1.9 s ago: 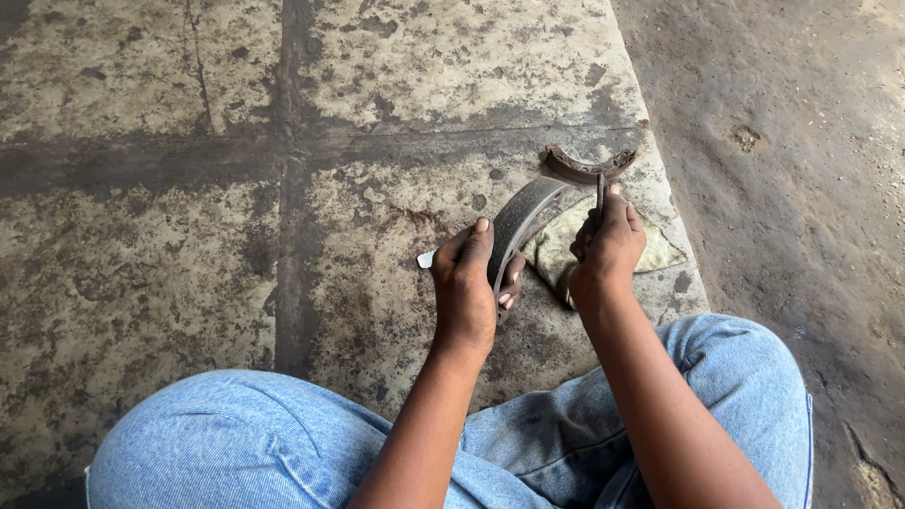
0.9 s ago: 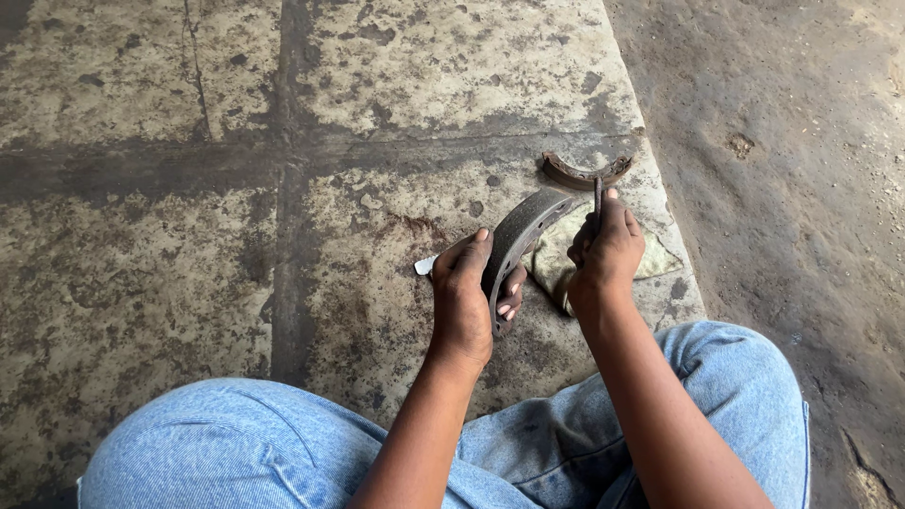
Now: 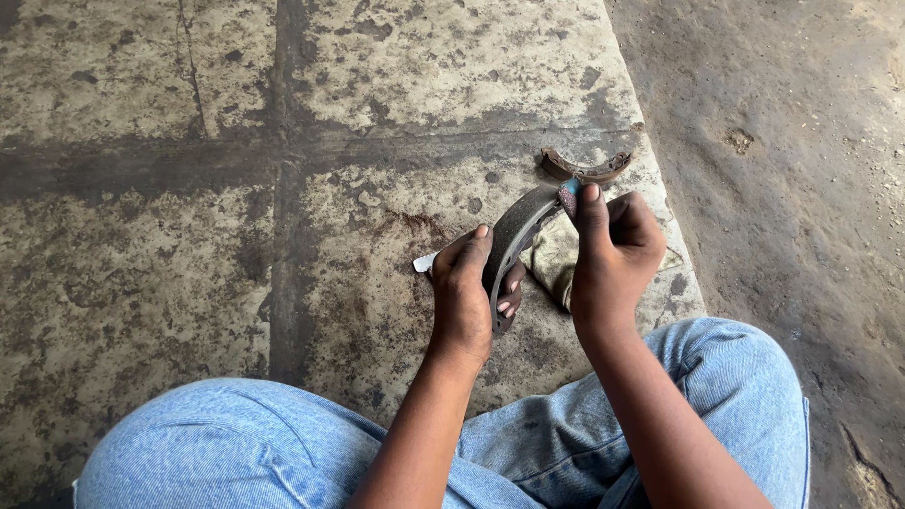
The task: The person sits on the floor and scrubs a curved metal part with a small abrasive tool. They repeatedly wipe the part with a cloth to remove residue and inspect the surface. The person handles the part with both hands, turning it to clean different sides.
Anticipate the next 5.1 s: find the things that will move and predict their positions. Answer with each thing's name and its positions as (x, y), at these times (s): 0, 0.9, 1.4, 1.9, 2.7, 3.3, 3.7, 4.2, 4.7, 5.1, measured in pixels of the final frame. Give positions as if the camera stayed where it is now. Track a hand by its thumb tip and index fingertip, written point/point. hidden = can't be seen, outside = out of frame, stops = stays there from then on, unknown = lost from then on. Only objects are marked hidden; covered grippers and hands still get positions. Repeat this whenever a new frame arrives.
grey curved brake shoe: (511, 235) (516, 240) (516, 240) (518, 239) (518, 238) (499, 233) (519, 229) (531, 247) (527, 255) (513, 221)
small folded sandpaper piece: (570, 197) (607, 188) (601, 188) (594, 187) (566, 196) (503, 231) (544, 197) (548, 218) (539, 220) (571, 208)
left hand: (481, 225)/(513, 251) (486, 232)/(514, 258) (489, 232)/(512, 266) (491, 231)/(514, 267) (488, 228)/(514, 260) (475, 220)/(498, 254) (492, 217)/(514, 251) (513, 236)/(517, 265) (508, 242)/(515, 269) (496, 220)/(508, 258)
right hand: (593, 192)/(604, 237) (629, 183)/(623, 218) (624, 184)/(620, 221) (618, 186)/(613, 221) (588, 190)/(566, 235) (523, 233)/(519, 260) (561, 190)/(553, 230) (563, 212)/(553, 256) (554, 219)/(540, 254) (513, 256)/(511, 273)

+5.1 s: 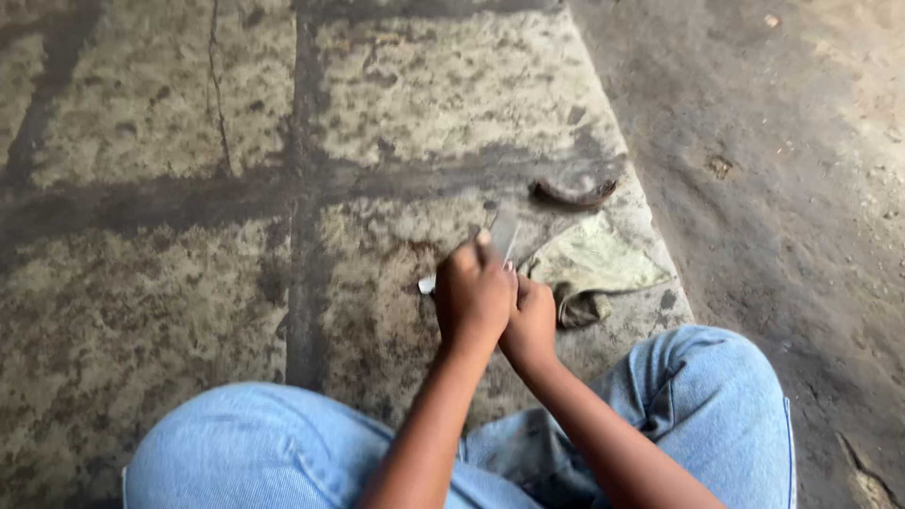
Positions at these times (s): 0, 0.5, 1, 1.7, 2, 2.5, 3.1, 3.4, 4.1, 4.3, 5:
grey curved brake shoe: (501, 240) (487, 230) (516, 238) (511, 246) (508, 256) (508, 262) (512, 248) (519, 244) (505, 253) (510, 274) (481, 242)
small folded sandpaper piece: (555, 226) (596, 206) (542, 230) (532, 220) (526, 242) (521, 232) (527, 247) (544, 237) (511, 249) (514, 257) (607, 221)
left hand: (484, 240)/(498, 275) (456, 227)/(495, 246) (488, 230)/(508, 261) (490, 243)/(509, 275) (489, 250)/(500, 274) (487, 253)/(505, 282) (500, 247)/(510, 271) (497, 244)/(513, 271) (499, 256)/(512, 275) (498, 261)/(509, 274) (455, 242)/(486, 261)
right hand: (506, 274)/(506, 290) (618, 210)/(597, 252) (552, 219)/(541, 249) (538, 226)/(538, 253) (525, 241)/(530, 273) (531, 230)/(529, 260) (533, 242)/(534, 282) (557, 237)/(551, 277) (529, 244)/(534, 275) (531, 246)/(531, 275) (597, 221)/(599, 256)

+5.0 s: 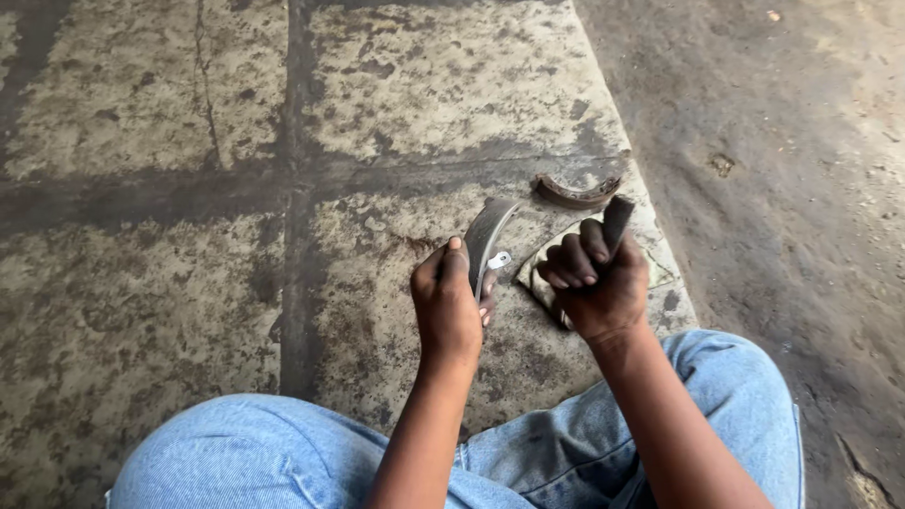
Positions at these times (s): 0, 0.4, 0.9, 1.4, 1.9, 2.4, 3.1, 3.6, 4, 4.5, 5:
small folded sandpaper piece: (617, 222) (619, 228) (612, 225) (601, 226) (490, 305) (495, 311) (495, 315) (495, 316) (490, 331) stops
dirty pale green cloth: (543, 276) (543, 276) (543, 276) (543, 276) (543, 276) (543, 276) (543, 276) (543, 276) (597, 253) (565, 264) (617, 226)
left hand: (455, 241)/(487, 262) (448, 241)/(491, 248) (447, 240)/(493, 248) (451, 241)/(493, 252) (450, 250)/(475, 273) (453, 267)/(489, 249) (454, 273)/(485, 250) (456, 276)/(487, 255) (449, 272)/(481, 251) stops
right hand: (605, 221)/(607, 258) (607, 227)/(612, 270) (610, 227)/(611, 267) (609, 227)/(606, 265) (498, 300)/(508, 312) (501, 307)/(511, 316) (497, 313)/(515, 322) (497, 323)/(511, 325) (532, 303)/(525, 269) (590, 253)/(582, 241) (652, 201)/(649, 207)

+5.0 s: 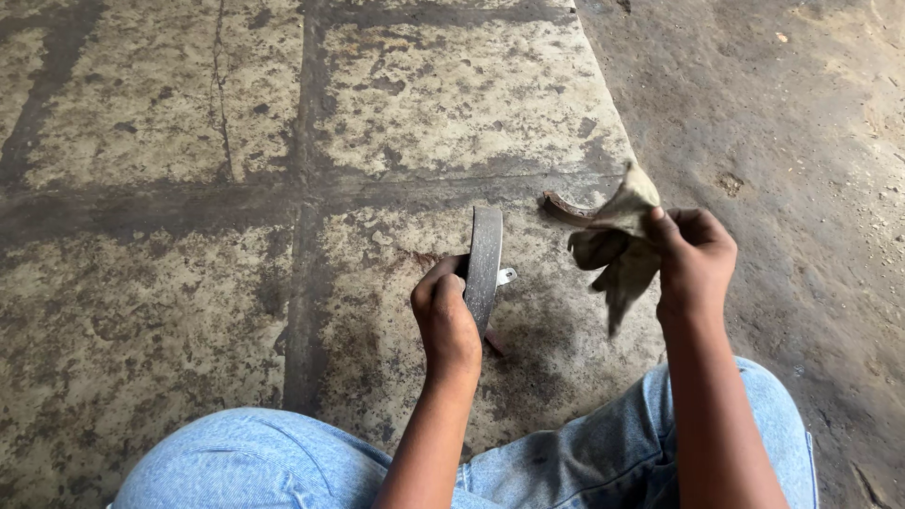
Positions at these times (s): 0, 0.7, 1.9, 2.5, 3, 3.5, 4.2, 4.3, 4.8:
grey curved brake shoe: (484, 266) (486, 269) (487, 271) (498, 237) (550, 282) (536, 278) (560, 287) (556, 285) (511, 276)
dirty pale green cloth: (622, 240) (587, 273) (546, 261) (519, 281) (581, 278) (591, 265) (599, 286) (614, 279) (644, 280)
left hand: (453, 279)/(484, 267) (456, 279)/(485, 271) (458, 281)/(485, 268) (477, 264)/(499, 248) (539, 306)/(543, 284) (500, 288)/(521, 282) (526, 294)/(534, 292) (519, 294)/(530, 309) (481, 278)/(503, 279)
right hand: (657, 215)/(655, 221) (618, 245)/(624, 224) (572, 252)/(571, 214) (517, 283)/(514, 264) (591, 226)/(564, 239) (601, 237)/(576, 233) (599, 238)/(580, 234) (598, 242)/(582, 238) (657, 241)/(631, 228)

